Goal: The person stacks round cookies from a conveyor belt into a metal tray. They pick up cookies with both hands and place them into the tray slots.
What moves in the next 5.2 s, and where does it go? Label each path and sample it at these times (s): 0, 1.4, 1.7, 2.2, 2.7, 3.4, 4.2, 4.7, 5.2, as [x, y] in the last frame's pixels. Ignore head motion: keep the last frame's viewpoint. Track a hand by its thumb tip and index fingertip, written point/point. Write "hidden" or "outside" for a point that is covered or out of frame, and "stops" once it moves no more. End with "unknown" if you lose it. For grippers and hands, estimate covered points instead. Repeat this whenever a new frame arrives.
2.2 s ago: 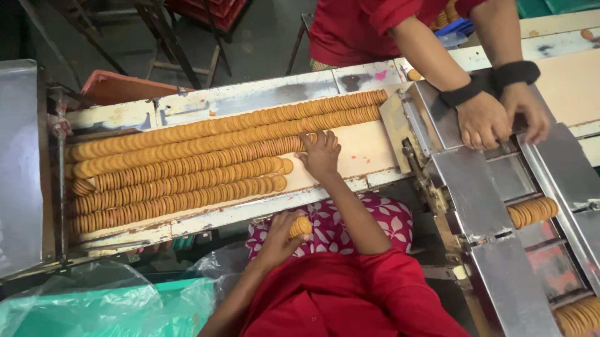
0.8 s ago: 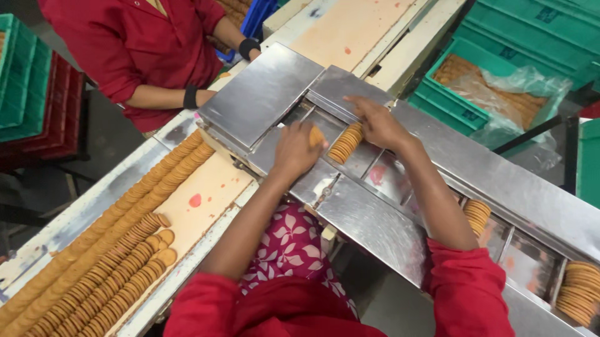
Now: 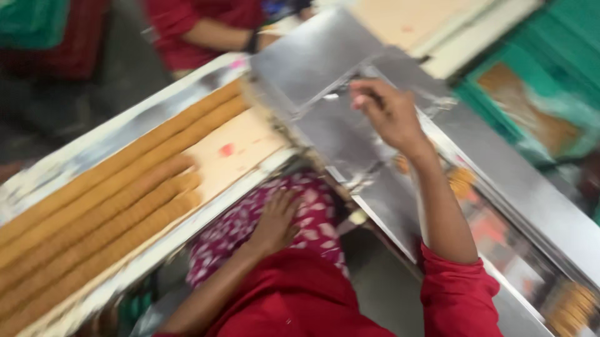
stack of round cookies: [403, 163] [403, 163] [403, 163] outside outside hidden hidden hidden hidden
stack of round cookies: hidden hidden hidden hidden hidden hidden hidden [151, 206] [170, 201]
left hand: [302, 224]/[303, 195] [314, 219]/[319, 204] [314, 221]/[319, 207] [318, 222]/[321, 208] [313, 227]/[318, 211] [167, 227]/[154, 211] [227, 181]/[216, 167] [170, 222]/[153, 203] [191, 210]/[171, 195]
right hand: [359, 103]/[355, 90] [572, 305]/[572, 293] outside outside outside [240, 180]/[236, 159] [254, 164]/[247, 153] [218, 193]/[207, 173] [225, 191]/[211, 174]

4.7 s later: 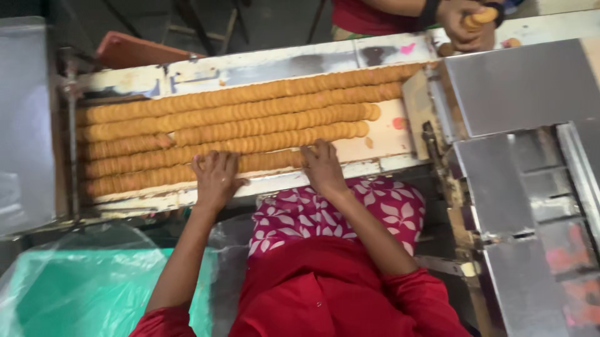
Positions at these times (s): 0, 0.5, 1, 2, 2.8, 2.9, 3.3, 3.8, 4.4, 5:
stack of round cookies: [246, 163] [264, 164] [277, 166] outside outside outside outside hidden hidden hidden
stack of round cookies: [291, 158] [301, 161] [317, 156] outside outside outside hidden hidden hidden hidden
stack of round cookies: hidden hidden hidden hidden hidden hidden hidden [319, 113] [314, 135] [317, 137]
stack of round cookies: hidden hidden hidden hidden hidden hidden hidden [347, 118] [354, 134] [359, 136]
left hand: [251, 180]/[242, 157] [273, 177]/[263, 156] [296, 175]/[293, 151] [594, 215]/[590, 186] [452, 181]/[477, 183] [402, 153]/[420, 150] [377, 127]/[383, 106] [330, 139]/[331, 115] [329, 155]/[325, 127] [336, 148]/[330, 125]
right hand: [304, 170]/[301, 147] [309, 170]/[304, 149] [306, 174]/[303, 151] outside [479, 224]/[483, 199] [422, 182]/[419, 162] [360, 158]/[359, 155] [361, 132]/[362, 111] [345, 154]/[343, 123] [342, 150]/[346, 128]

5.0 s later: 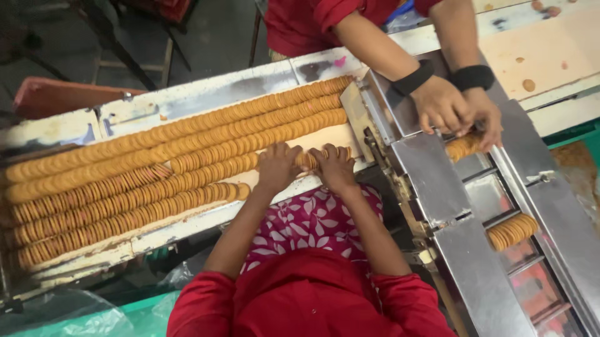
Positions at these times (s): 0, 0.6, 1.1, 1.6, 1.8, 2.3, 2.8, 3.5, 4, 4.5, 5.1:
stack of round cookies: [284, 162] [512, 164] [530, 174] [553, 229] [553, 229] [553, 229] hidden hidden hidden hidden hidden
stack of round cookies: [325, 156] [559, 158] [524, 217] [569, 275] [569, 275] hidden hidden hidden hidden hidden hidden
stack of round cookies: hidden hidden hidden hidden hidden [217, 198] [210, 204] [236, 196] [496, 188] outside [563, 261]
stack of round cookies: hidden hidden hidden hidden hidden hidden [249, 191] [280, 181] [533, 161] [536, 225] [560, 270]
left hand: [304, 170]/[297, 147] [488, 173]/[482, 144] [511, 177]/[496, 150] [439, 184]/[447, 169] [352, 162]/[371, 155] [277, 201]/[277, 182] [201, 214]/[199, 198] [256, 200]/[249, 178] [441, 183]/[442, 152] [524, 186]/[512, 157] [327, 169]/[330, 153]
right hand: [309, 172]/[312, 150] [525, 172]/[557, 140] [539, 228]/[539, 196] [496, 192]/[503, 173] [379, 174]/[372, 158] [288, 183]/[288, 179] [264, 205]/[262, 177] [274, 196]/[272, 172] [504, 176]/[528, 145] [538, 237]/[531, 206] [386, 162]/[377, 151]

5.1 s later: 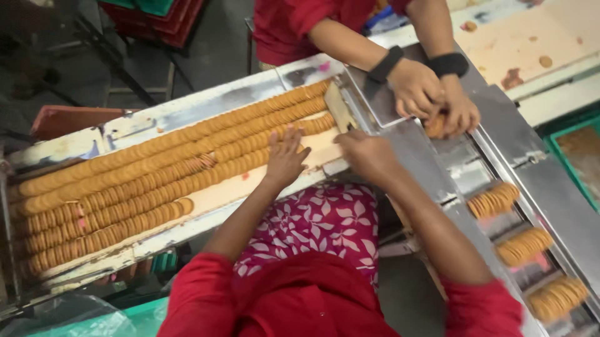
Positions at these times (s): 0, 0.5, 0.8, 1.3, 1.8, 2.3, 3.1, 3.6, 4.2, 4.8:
stack of round cookies: hidden [228, 155] [252, 159] [262, 151] [476, 139] [476, 168] [476, 168] hidden hidden hidden
stack of round cookies: hidden [273, 148] [293, 156] [306, 141] [477, 172] [499, 196] hidden hidden hidden hidden
stack of round cookies: hidden hidden hidden hidden hidden [288, 130] [256, 129] [276, 128] [282, 116] [468, 139]
stack of round cookies: hidden hidden hidden hidden hidden [333, 117] [290, 119] [314, 127] [313, 119] [544, 195]
left hand: [306, 168]/[308, 151] [235, 178]/[228, 158] [268, 178]/[260, 155] [282, 161]/[272, 139] [472, 150]/[461, 126] [387, 159]/[390, 140] [252, 138]/[254, 126] [296, 144]/[290, 122] [292, 129]/[292, 105] [458, 151]/[456, 126]
right hand: [355, 154]/[346, 144] [292, 163]/[290, 138] [286, 173]/[281, 149] [301, 153]/[303, 128] [474, 175]/[479, 154] [500, 170]/[515, 140] [315, 128]/[310, 111] [306, 143]/[305, 121] [308, 129]/[318, 106] [516, 203]/[526, 173]

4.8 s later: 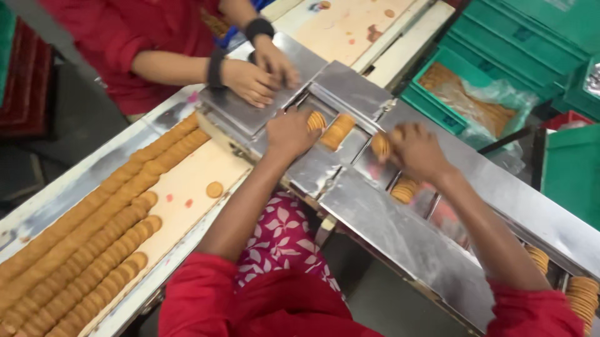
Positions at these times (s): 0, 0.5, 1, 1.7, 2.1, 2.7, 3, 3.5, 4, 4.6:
stack of round cookies: [313, 122] [370, 126] [368, 145] hidden hidden hidden hidden hidden hidden hidden
stack of round cookies: [384, 143] [440, 172] [443, 200] hidden hidden hidden hidden hidden hidden hidden
small bunch of round cookies: hidden hidden [298, 157] [180, 223] hidden hidden hidden hidden hidden hidden
stack of round cookies: hidden hidden hidden [103, 283] [94, 285] [132, 261] [144, 240] [339, 105] [346, 119] [346, 119]
stack of round cookies: hidden hidden hidden hidden [133, 252] [169, 229] [176, 204] [411, 159] [419, 169] hidden
left hand: [320, 132]/[308, 112] [352, 148]/[347, 112] [299, 164]/[291, 138] [176, 237]/[165, 221] [97, 304]/[82, 286] [163, 256]/[139, 243] [166, 238]/[142, 221] [352, 118]/[336, 101] [332, 163]/[319, 133] [156, 238]/[134, 220]
right hand: [379, 155]/[373, 127] [451, 169]/[433, 149] [310, 173]/[294, 142] [185, 229]/[172, 212] [154, 256]/[141, 234] [168, 248]/[149, 229] [177, 222]/[163, 195] [404, 175]/[390, 155] [438, 158]/[428, 132] [211, 169]/[209, 166]

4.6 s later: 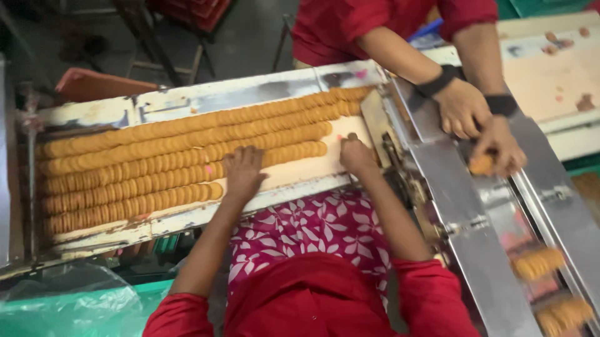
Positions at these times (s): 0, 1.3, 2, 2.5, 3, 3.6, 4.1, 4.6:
stack of round cookies: [262, 158] [328, 152] [559, 179] [523, 230] [523, 230] hidden hidden hidden
stack of round cookies: [305, 150] [351, 136] [528, 227] [551, 263] hidden hidden hidden hidden
stack of round cookies: hidden hidden [291, 134] [291, 134] [270, 136] [288, 146] [368, 133] [564, 214]
stack of round cookies: hidden hidden [332, 125] [332, 125] [309, 129] [316, 142] [394, 119] outside
left hand: [269, 177]/[265, 153] [327, 163]/[321, 141] [531, 190]/[522, 159] [302, 157]/[302, 141] [271, 144]/[270, 133] [303, 158]/[298, 135] [376, 143]/[373, 119] [553, 225]/[549, 197]
right hand: [343, 150]/[341, 147] [351, 153]/[358, 125] [527, 241]/[527, 209] [356, 152]/[354, 129] [322, 139]/[320, 117] [308, 157]/[307, 136] [388, 140]/[401, 104] [584, 336]/[582, 305]

